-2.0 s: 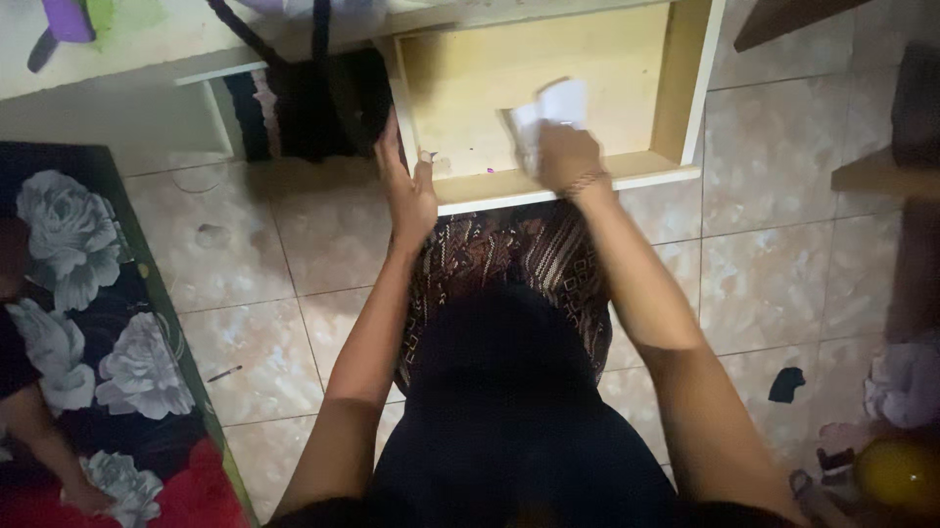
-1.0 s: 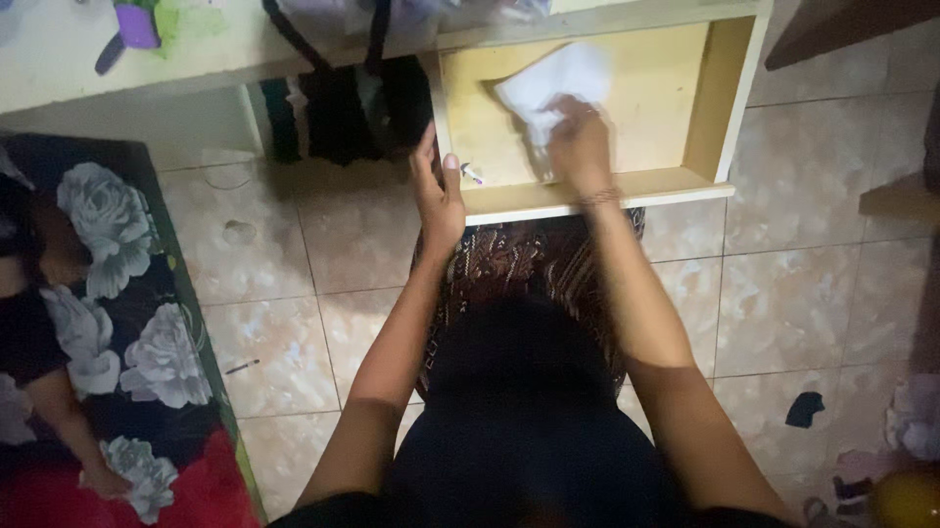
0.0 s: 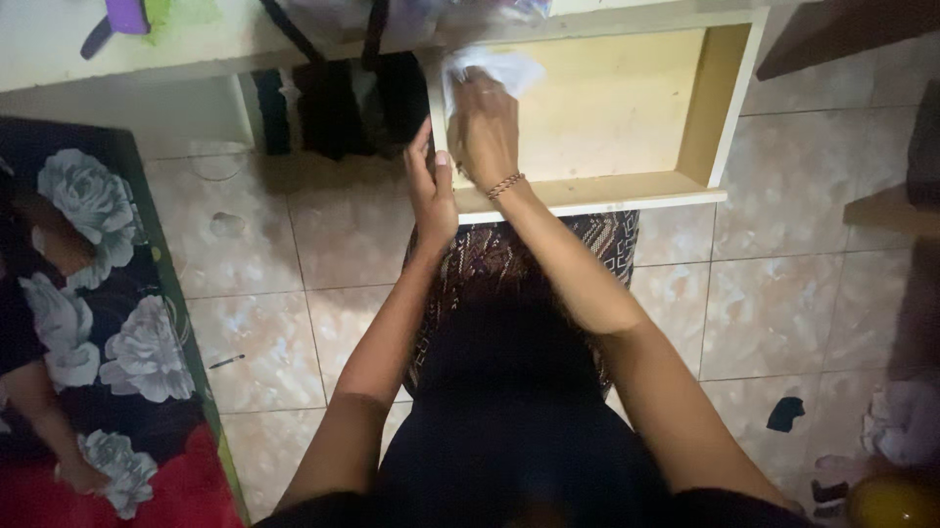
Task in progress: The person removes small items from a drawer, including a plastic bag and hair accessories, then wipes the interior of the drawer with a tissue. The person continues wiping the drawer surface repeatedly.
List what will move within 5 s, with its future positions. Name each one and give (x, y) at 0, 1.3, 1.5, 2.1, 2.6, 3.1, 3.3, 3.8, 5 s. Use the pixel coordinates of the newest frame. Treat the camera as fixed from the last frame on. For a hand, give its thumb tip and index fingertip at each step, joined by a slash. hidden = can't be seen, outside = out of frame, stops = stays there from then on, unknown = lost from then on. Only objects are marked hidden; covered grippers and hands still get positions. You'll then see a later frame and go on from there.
white tissue: (492, 73) (475, 151) (496, 154) (514, 150) (494, 151) (456, 95) (501, 90) (627, 62) (627, 95)
right hand: (459, 114)/(459, 73) (466, 180)/(454, 165) (503, 176)/(492, 171) (531, 172)/(525, 179) (514, 175)/(512, 177) (471, 103)/(440, 85) (532, 112)/(506, 72) (634, 80)/(647, 42) (611, 140)/(618, 130)

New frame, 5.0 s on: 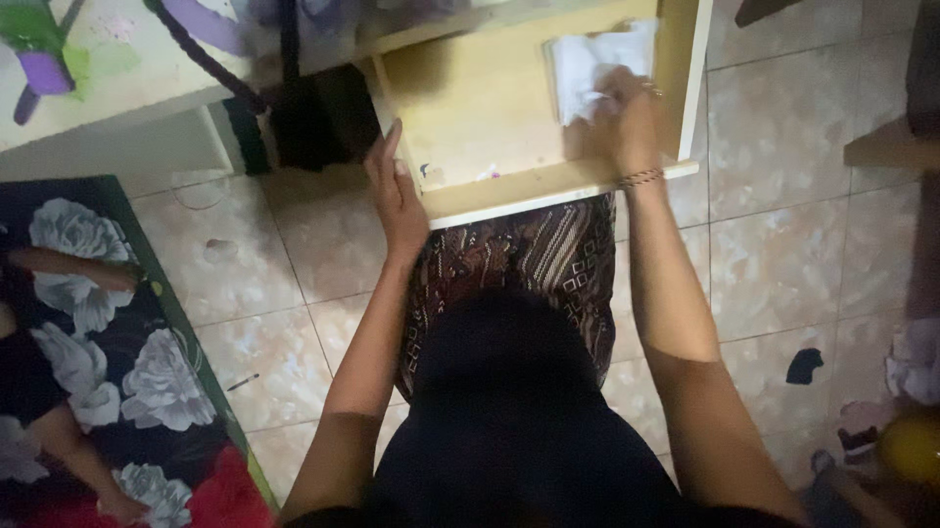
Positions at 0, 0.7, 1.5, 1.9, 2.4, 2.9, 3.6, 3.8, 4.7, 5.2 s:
white tissue: (596, 70) (546, 78) (436, 138) (441, 54) outside (695, 27) (610, 26) (630, 64) (448, 89) (426, 172)
right hand: (585, 120)/(591, 109) (556, 111)/(560, 89) (449, 147)/(426, 135) (463, 86)/(452, 49) (638, 6)/outside (675, 63)/(697, 46) (624, 60)/(622, 36) (615, 95)/(624, 81) (464, 100)/(454, 86) (434, 185)/(425, 170)

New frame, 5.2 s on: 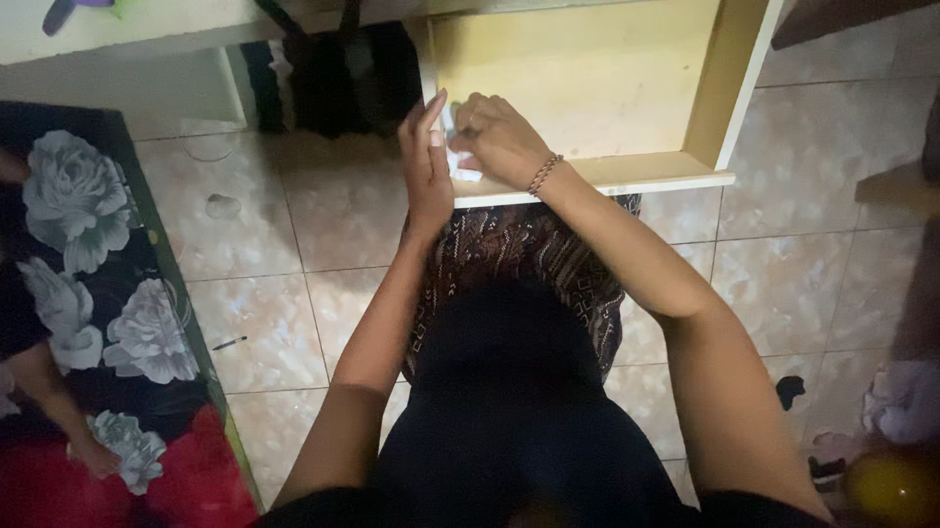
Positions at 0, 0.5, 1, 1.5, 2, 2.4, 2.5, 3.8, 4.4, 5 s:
white tissue: (458, 151) (512, 134) (538, 124) (487, 145) (615, 34) (501, 138) (475, 134) (465, 158) (525, 147) (613, 116)
right hand: (464, 165)/(457, 149) (519, 142)/(514, 139) (558, 143)/(529, 128) (495, 133)/(478, 122) (616, 23)/(625, 10) (505, 115)/(500, 110) (484, 116)/(478, 105) (476, 160)/(458, 153) (523, 145)/(529, 146) (625, 107)/(617, 101)

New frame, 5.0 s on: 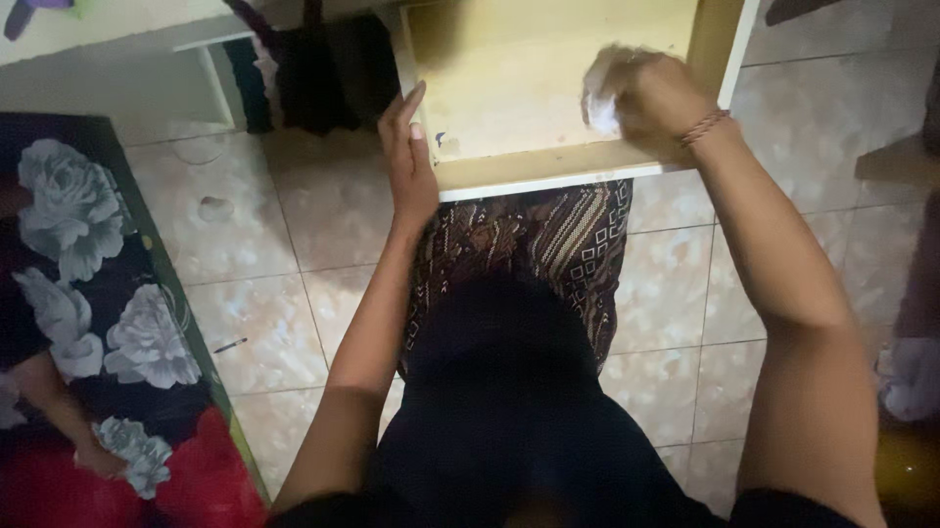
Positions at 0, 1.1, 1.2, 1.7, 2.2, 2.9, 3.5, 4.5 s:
white tissue: (602, 111) (595, 105) (600, 36) (624, 31) (603, 78) (580, 132) (592, 125) (452, 148)
right hand: (614, 102)/(605, 96) (605, 94)/(599, 83) (605, 61)/(600, 40) (627, 45)/(634, 26) (636, 76)/(662, 60) (577, 109)/(583, 112) (595, 134)/(606, 121) (451, 155)/(452, 149)

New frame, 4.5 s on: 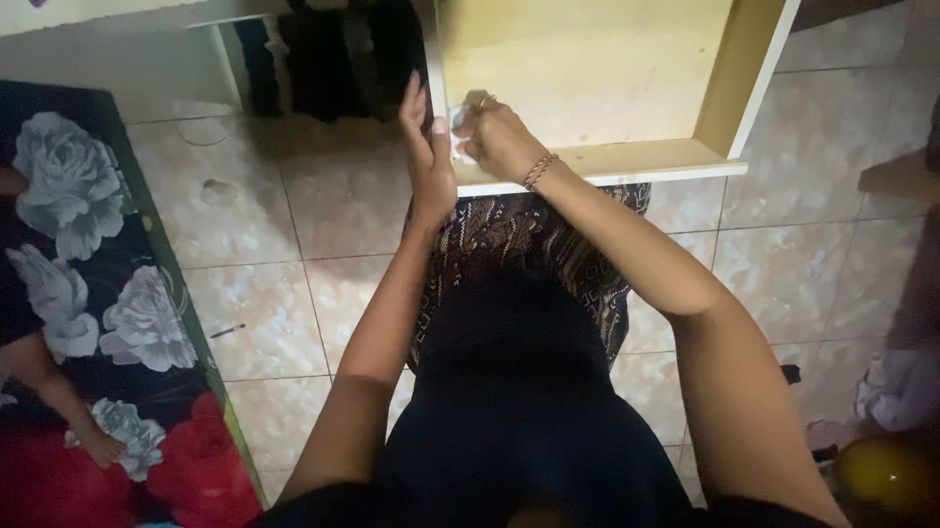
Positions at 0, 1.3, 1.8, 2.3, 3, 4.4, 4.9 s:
white tissue: (461, 132) (475, 97) (493, 53) (470, 117) (492, 72) (454, 32) (476, 33)
right hand: (460, 140)/(461, 134) (467, 107)/(478, 93) (482, 70)/(477, 45) (481, 112)/(469, 95) (479, 81)/(472, 54) (455, 15)/(456, 7) (483, 20)/(488, 20)

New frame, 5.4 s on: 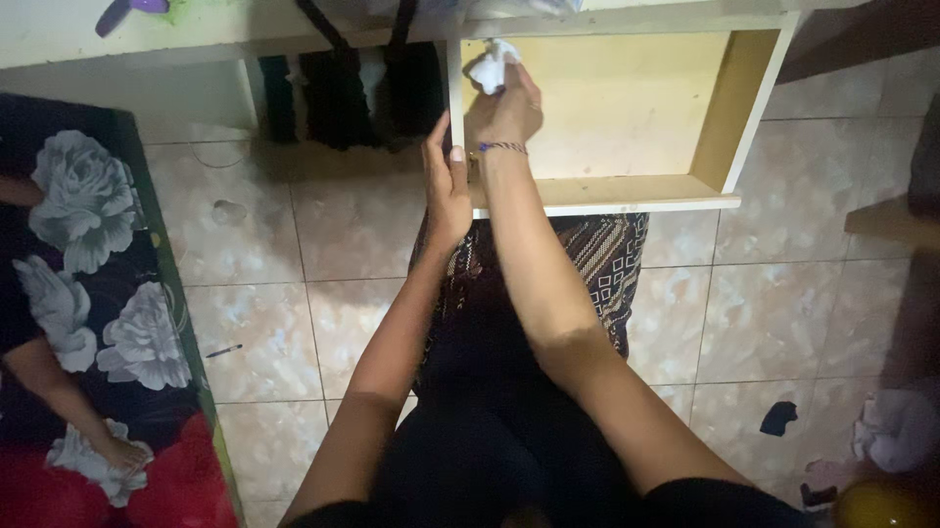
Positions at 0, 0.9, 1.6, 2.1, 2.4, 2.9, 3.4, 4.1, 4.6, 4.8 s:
white tissue: (492, 66) (527, 58) (472, 91) (497, 75) (473, 67) (483, 55) (491, 82) (479, 159) (483, 164) (473, 170)
right hand: (509, 62)/(513, 57) (537, 51)/(541, 52) (478, 73)/(476, 64) (492, 61)/(492, 55) (475, 77)/(477, 68) (496, 47)/(506, 45) (498, 80)/(490, 69) (482, 155)/(474, 149) (484, 166)/(480, 164) (489, 165)/(479, 164)

